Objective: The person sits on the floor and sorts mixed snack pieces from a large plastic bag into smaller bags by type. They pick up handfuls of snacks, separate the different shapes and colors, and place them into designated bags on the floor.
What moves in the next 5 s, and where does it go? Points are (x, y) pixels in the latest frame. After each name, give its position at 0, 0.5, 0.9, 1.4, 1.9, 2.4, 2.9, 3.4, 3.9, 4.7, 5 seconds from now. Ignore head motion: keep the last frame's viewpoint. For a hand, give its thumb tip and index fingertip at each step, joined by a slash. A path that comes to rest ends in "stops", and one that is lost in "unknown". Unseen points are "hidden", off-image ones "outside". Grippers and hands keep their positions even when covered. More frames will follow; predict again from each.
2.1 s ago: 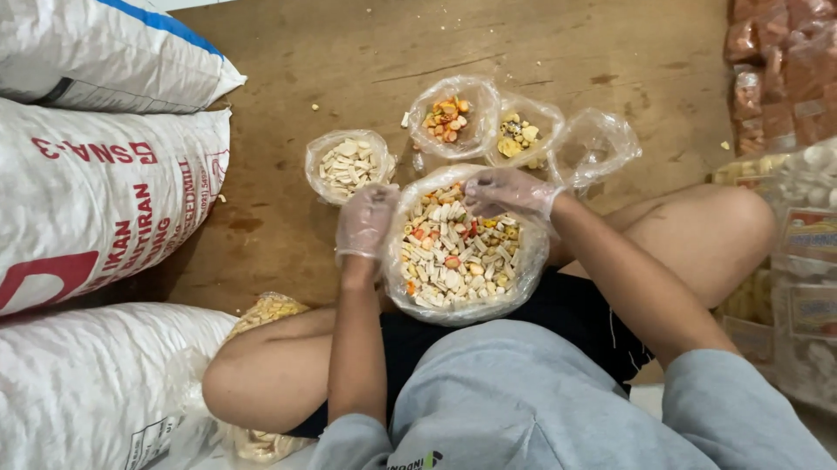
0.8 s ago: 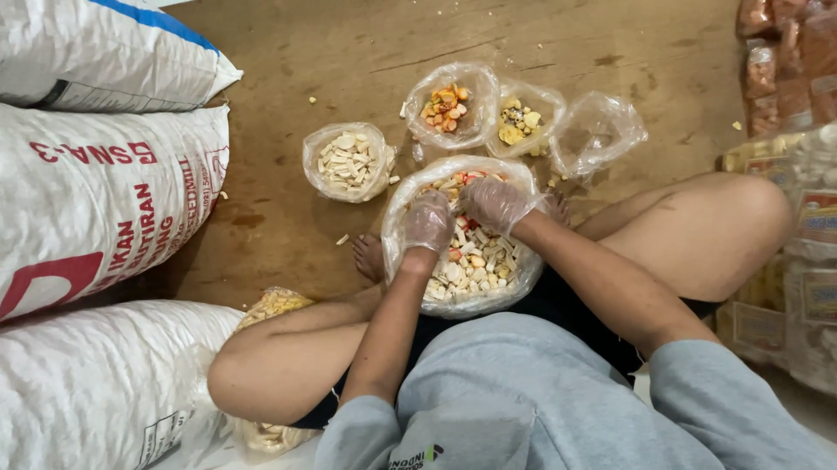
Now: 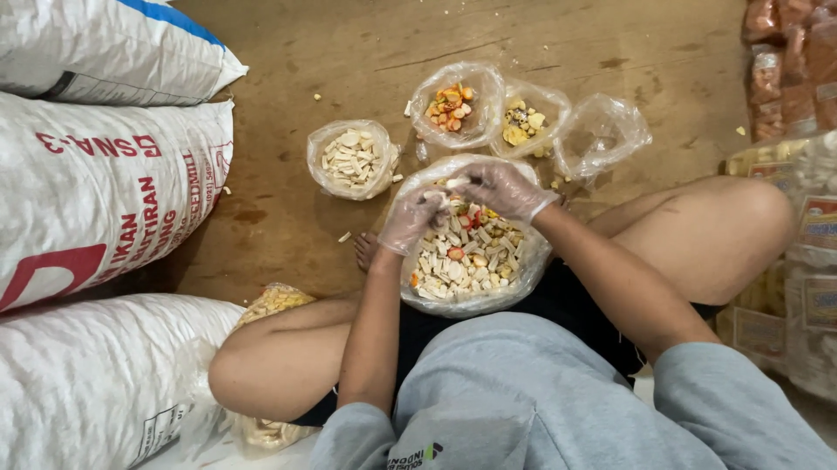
left hand: (441, 202)/(446, 195) (350, 147)/(347, 148) (446, 185)/(442, 173) (354, 170)/(348, 167) (421, 181)/(421, 184) (449, 211)/(433, 207) (446, 220)/(439, 223) (383, 174)/(380, 170) (379, 156)/(375, 152) (453, 240)/(453, 231) (448, 234)/(448, 232)
right hand: (457, 196)/(454, 185) (466, 180)/(459, 177) (455, 188)/(455, 174) (457, 186)/(456, 177) (453, 246)/(444, 218) (450, 239)/(458, 219) (460, 213)/(466, 194) (464, 215)/(463, 192) (467, 215)/(459, 200) (469, 212)/(476, 207) (468, 209)/(470, 199)

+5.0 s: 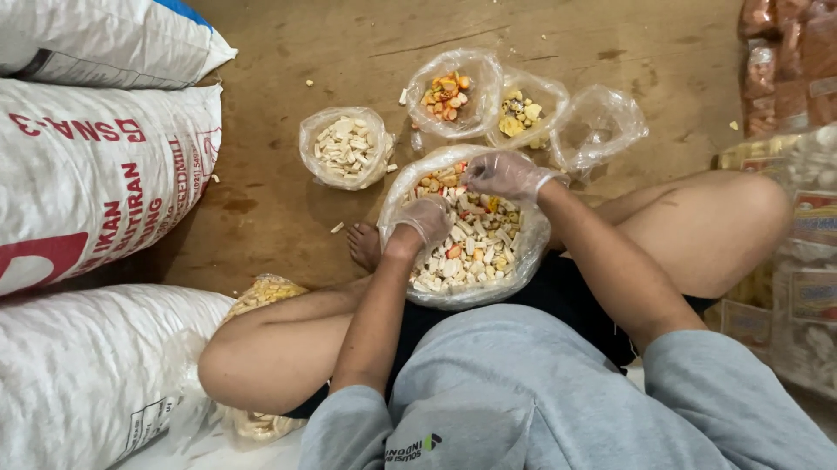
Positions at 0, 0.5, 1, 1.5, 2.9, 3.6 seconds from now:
left hand: (442, 224)/(442, 222) (440, 213)/(439, 217) (440, 213)/(432, 215) (433, 198)/(427, 199) (438, 199)/(436, 201) (430, 214)/(425, 214)
right hand: (463, 198)/(465, 188) (453, 202)/(461, 199) (447, 190)/(448, 188) (463, 178)/(467, 183) (485, 110)/(489, 98) (479, 184)/(483, 185)

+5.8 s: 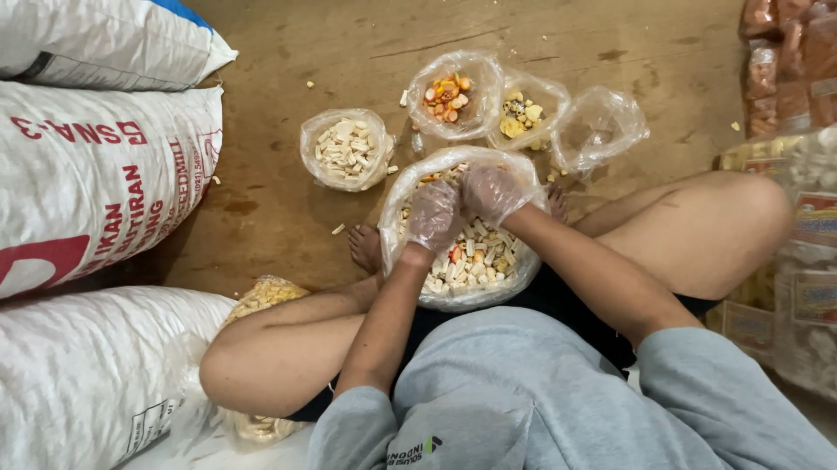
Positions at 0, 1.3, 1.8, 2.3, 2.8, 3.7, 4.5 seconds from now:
left hand: (463, 212)/(453, 199) (445, 207)/(441, 211) (454, 210)/(443, 211) (452, 207)/(447, 211) (455, 209)/(447, 214) (446, 197)/(441, 201) (437, 197)/(436, 200)
right hand: (454, 182)/(456, 198) (456, 205)/(468, 186) (452, 196)/(459, 190) (445, 183)/(453, 181) (461, 186)/(450, 171) (463, 207)/(466, 202) (453, 199)/(463, 194)

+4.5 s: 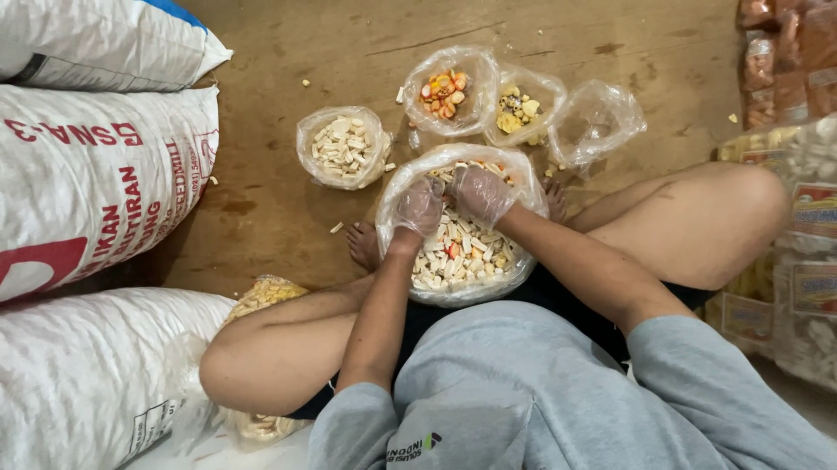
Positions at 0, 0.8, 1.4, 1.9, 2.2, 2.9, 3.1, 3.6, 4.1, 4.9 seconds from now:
bright yellow-orange snack piece: hidden (470, 194) (468, 192) (465, 190) (463, 188) (468, 179) (468, 173) (460, 147) (469, 153) (443, 176)
left hand: (433, 195)/(432, 198) (435, 192)/(432, 185) (415, 195)/(418, 183) (451, 190)/(448, 192) (456, 197)/(453, 197) (454, 184)/(454, 176) (461, 182)/(457, 166) (411, 138)/(420, 134) (364, 161)/(364, 148) (439, 188)/(432, 158)
right hand: (449, 196)/(459, 191) (475, 117)/(468, 118) (470, 197)/(471, 197) (455, 201)/(456, 186) (462, 199)/(459, 180) (464, 188)/(464, 165) (460, 187)/(460, 160) (466, 155)/(463, 140) (474, 162)/(474, 135) (444, 191)/(440, 159)

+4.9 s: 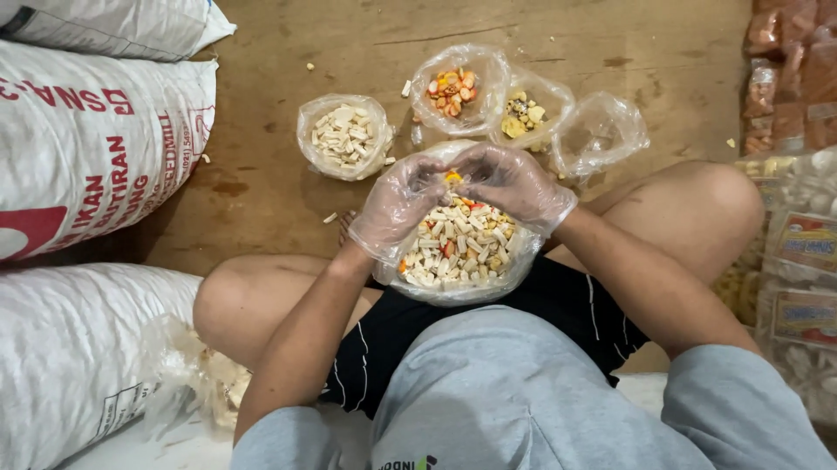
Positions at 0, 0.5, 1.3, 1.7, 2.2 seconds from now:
left hand: (447, 189)/(442, 158) (458, 198)/(449, 182) (418, 228)/(418, 225) (426, 215)/(426, 214) (439, 219)/(438, 227)
right hand: (451, 192)/(450, 159) (446, 196)/(443, 179) (459, 169)/(456, 153) (466, 201)/(458, 193) (461, 199)/(457, 195)

